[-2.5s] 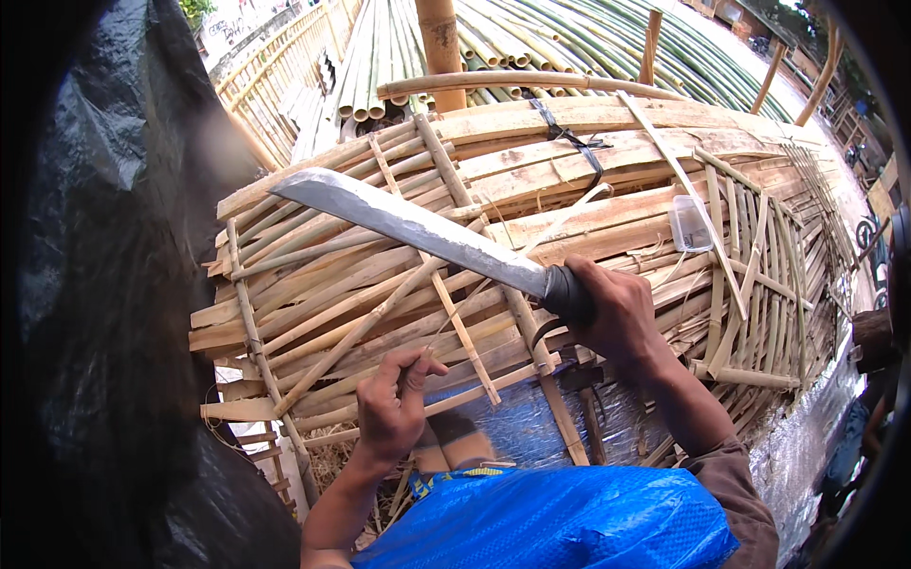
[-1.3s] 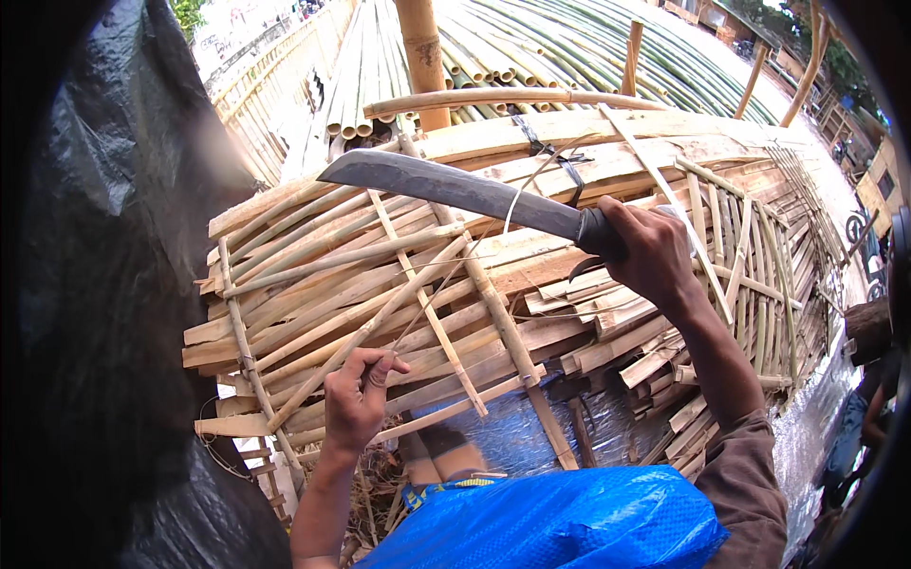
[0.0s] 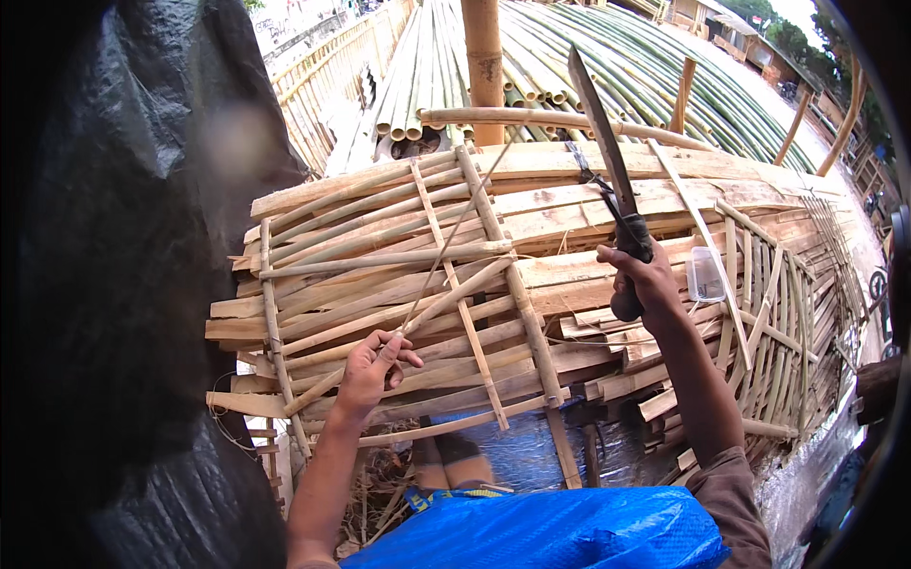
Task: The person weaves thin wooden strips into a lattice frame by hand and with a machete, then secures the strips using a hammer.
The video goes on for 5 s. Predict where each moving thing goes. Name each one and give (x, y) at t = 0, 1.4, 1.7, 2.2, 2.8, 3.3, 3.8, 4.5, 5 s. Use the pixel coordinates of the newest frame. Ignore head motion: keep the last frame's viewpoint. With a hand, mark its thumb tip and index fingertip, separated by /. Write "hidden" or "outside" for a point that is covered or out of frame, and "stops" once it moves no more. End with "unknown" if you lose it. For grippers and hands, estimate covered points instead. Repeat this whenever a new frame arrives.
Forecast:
machete with black handle: (619, 178) (614, 230) (614, 230) (614, 230) (614, 230) (614, 230) (614, 230) (614, 230) (615, 213)
thin flexible bamboo strip: (451, 238) (450, 238) (500, 278) (515, 305) (536, 310) (519, 302) (514, 302) (479, 373) (391, 421)
left hand: (396, 336)/(406, 344) (415, 339)/(426, 347) (450, 357)/(460, 367) (415, 312)/(414, 314) (433, 297)/(431, 287) (429, 289)/(427, 283) (427, 285)/(419, 277) (459, 325)/(472, 318) (416, 327)/(421, 312)
right hand: (604, 254)/(617, 249) (669, 199)/(685, 184) (558, 238)/(573, 196) (537, 312)/(541, 312) (565, 312)/(570, 325) (532, 307)/(538, 320) (520, 306)/(525, 311) (520, 385)/(516, 375) (628, 256)/(648, 232)

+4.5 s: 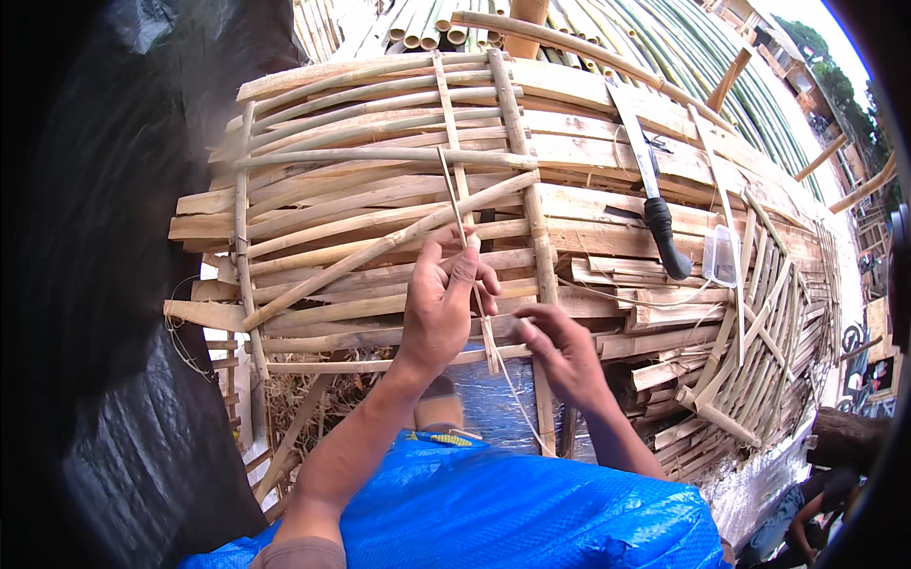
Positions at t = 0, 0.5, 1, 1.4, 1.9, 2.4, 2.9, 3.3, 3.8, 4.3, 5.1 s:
machete with black handle: (649, 179) (645, 164) (542, 165) (426, 289) (459, 251) (434, 309) (446, 327) (456, 320) (441, 332) (436, 359) (453, 358)
thin flexible bamboo strip: (481, 306) (367, 354) (404, 375) (389, 415) (385, 434) (393, 427) (390, 423) (408, 423) (412, 416) (515, 319) (517, 327)
left hand: (468, 244)/(481, 238) (414, 237)/(422, 221) (458, 269)/(471, 248) (468, 319)/(486, 278) (473, 337)/(498, 297) (472, 335)/(491, 295) (464, 351)/(493, 321) (471, 364)/(501, 339) (467, 359)/(496, 325) (473, 396)/(498, 321) (471, 401)/(510, 342)
right hand: (522, 328)/(516, 314) (648, 212)/(672, 194) (578, 293)/(609, 245) (525, 346)/(535, 277) (563, 324)/(580, 256) (530, 357)/(544, 291) (552, 359)/(561, 299) (564, 360)/(575, 297) (542, 365)/(550, 306) (536, 386)/(540, 324) (554, 379)/(559, 321)

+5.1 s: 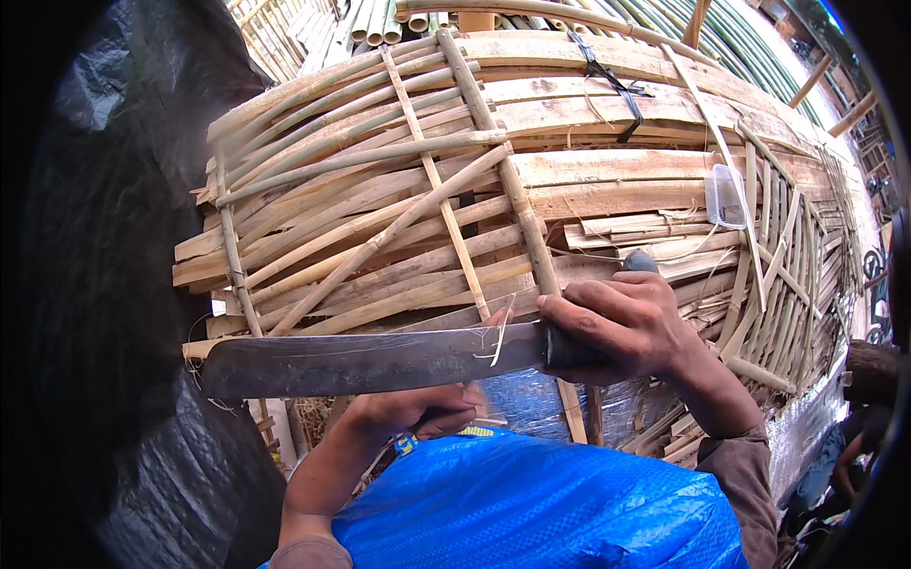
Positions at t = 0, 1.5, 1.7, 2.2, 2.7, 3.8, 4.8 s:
machete with black handle: (431, 358) (417, 327) (404, 365) (406, 360) (412, 348) (429, 361) (456, 366)
thin flexible bamboo strip: (508, 310) (436, 415) (426, 443) stops
left hand: (471, 395)/(506, 326) (469, 374)/(507, 326) (465, 357)/(494, 303) (475, 369)/(502, 309) (475, 380)/(503, 317) (458, 384)/(495, 306) (421, 353)/(502, 325)
right hand: (555, 359)/(544, 300) (533, 362)/(529, 295) (514, 389)/(506, 321) (522, 386)/(511, 318) (531, 381)/(526, 314) (551, 383)/(542, 319) (565, 380)/(555, 316)

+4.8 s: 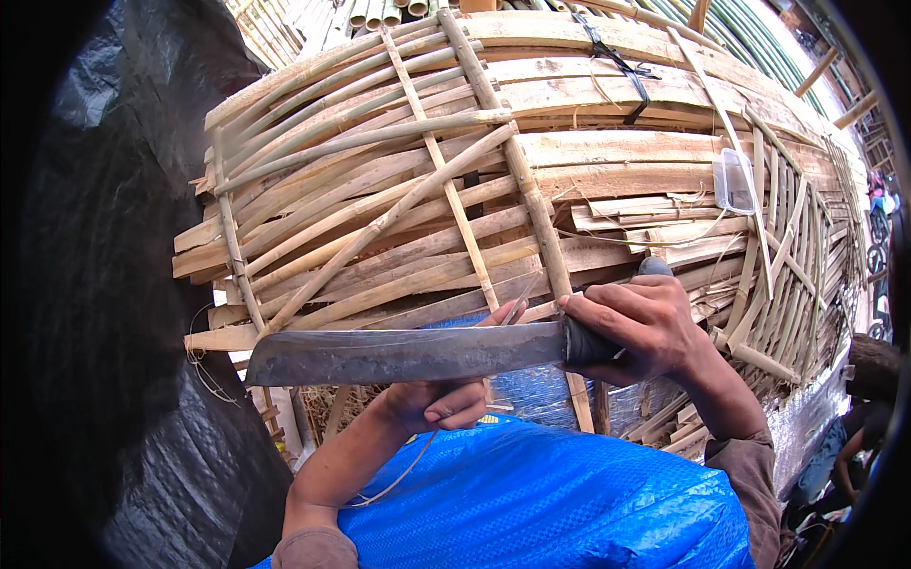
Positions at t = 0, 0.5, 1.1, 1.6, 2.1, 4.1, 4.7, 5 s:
machete with black handle: (463, 351) (471, 350) (492, 338) (568, 188) (649, 119) (608, 111) stops
thin flexible bamboo strip: (434, 434) (435, 431) (440, 432) (457, 372) (457, 361) (478, 223) (598, 214) (598, 215)
left hand: (426, 338)/(509, 308) (423, 341)/(509, 312) (472, 357)/(507, 308) (462, 362)/(509, 308) (473, 306)/(508, 297) (307, 242)/(320, 255) (412, 234)/(400, 207) (416, 231)/(405, 206)
right hand: (574, 366)/(565, 299) (586, 361)/(574, 296) (602, 347)/(597, 290) (646, 270)/(663, 212) (647, 159)/(654, 158) (666, 223)/(662, 219) (729, 271)/(728, 268) (726, 279)/(725, 272)

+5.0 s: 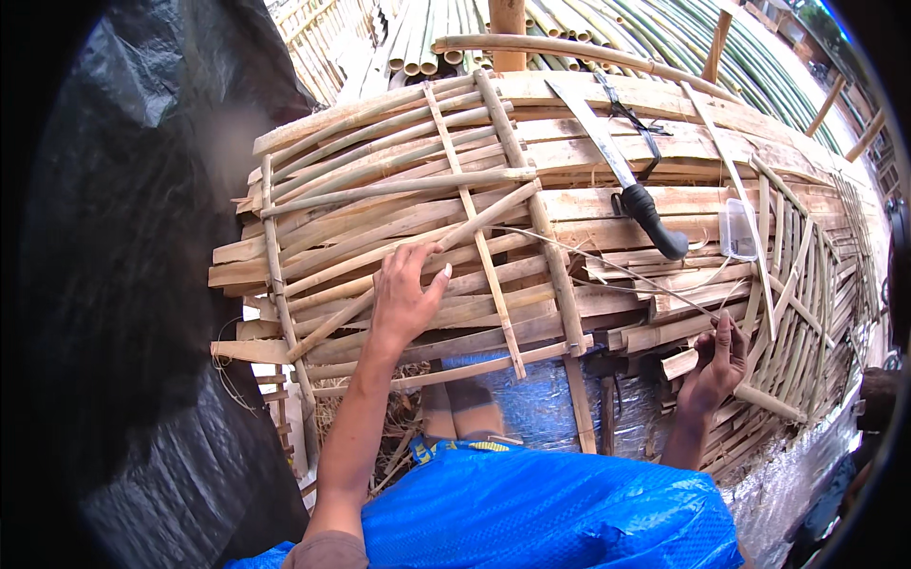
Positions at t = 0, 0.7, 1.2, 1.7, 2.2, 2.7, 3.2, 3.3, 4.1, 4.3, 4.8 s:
thin flexible bamboo strip: (609, 265) (591, 276) (551, 305) (534, 304) (539, 284) (533, 252) (537, 249) (535, 250) (502, 271) (482, 279) (505, 275)
left hand: (446, 272)/(438, 248) (449, 258)/(431, 237) (438, 238)/(425, 222) (460, 215)/(450, 216) (457, 200)/(451, 208) (428, 194)/(429, 199) (430, 194)/(432, 200) (427, 195)/(430, 201) (574, 301)/(576, 286) (487, 272)/(504, 270) (506, 298)/(520, 294)
right hand: (725, 322)/(725, 315) (698, 324)/(696, 320) (656, 322)/(654, 319) (647, 320)/(643, 317) (656, 321)/(656, 317) (651, 283)/(649, 281) (661, 272)/(658, 267) (658, 269)/(656, 265) (618, 360)/(614, 363) (592, 363)/(591, 367) (642, 226)/(661, 207)

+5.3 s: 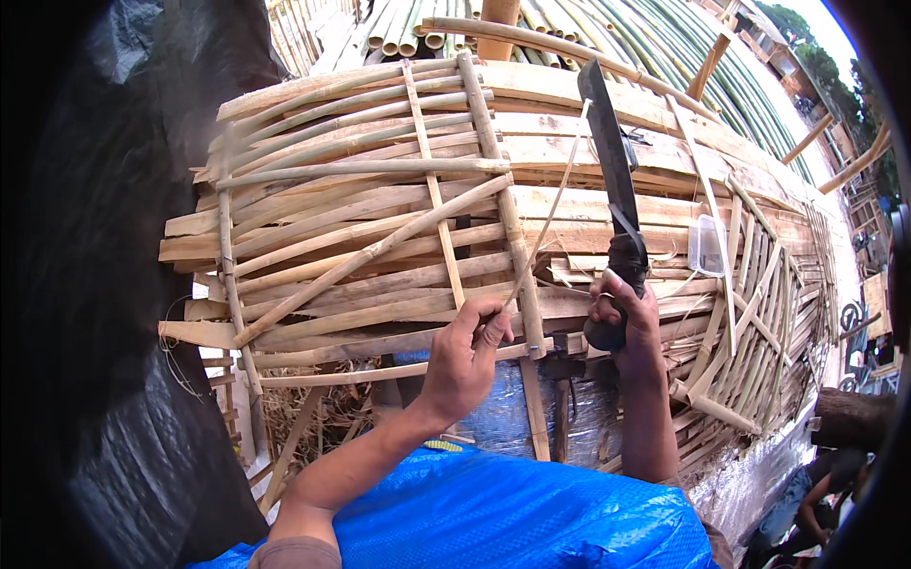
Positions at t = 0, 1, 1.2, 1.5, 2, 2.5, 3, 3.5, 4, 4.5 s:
machete with black handle: (621, 202) (605, 199) (578, 204) (609, 215) (449, 313) (465, 306) (478, 323) (490, 322) (482, 332) (504, 309)
thin flexible bamboo strip: (534, 256) (579, 251) (535, 283) (518, 281) (523, 266) (524, 273) (536, 276) (530, 274) stops
left hand: (506, 318)/(503, 316) (516, 321)/(513, 302) (520, 325)/(523, 311) (507, 312)/(513, 304) (501, 331)/(509, 281) (500, 333)/(510, 288) (497, 346)/(516, 301) (511, 364)/(533, 302) (495, 336)/(509, 293) (453, 349)/(500, 315)
right hand: (609, 274)/(605, 281) (540, 284)/(550, 285) (529, 291)/(539, 292) (579, 309)/(587, 292) (560, 363)/(584, 316) (570, 364)/(600, 302) (604, 333)/(611, 305) (614, 342)/(624, 312) (611, 328)/(614, 308) (623, 324)/(630, 297)

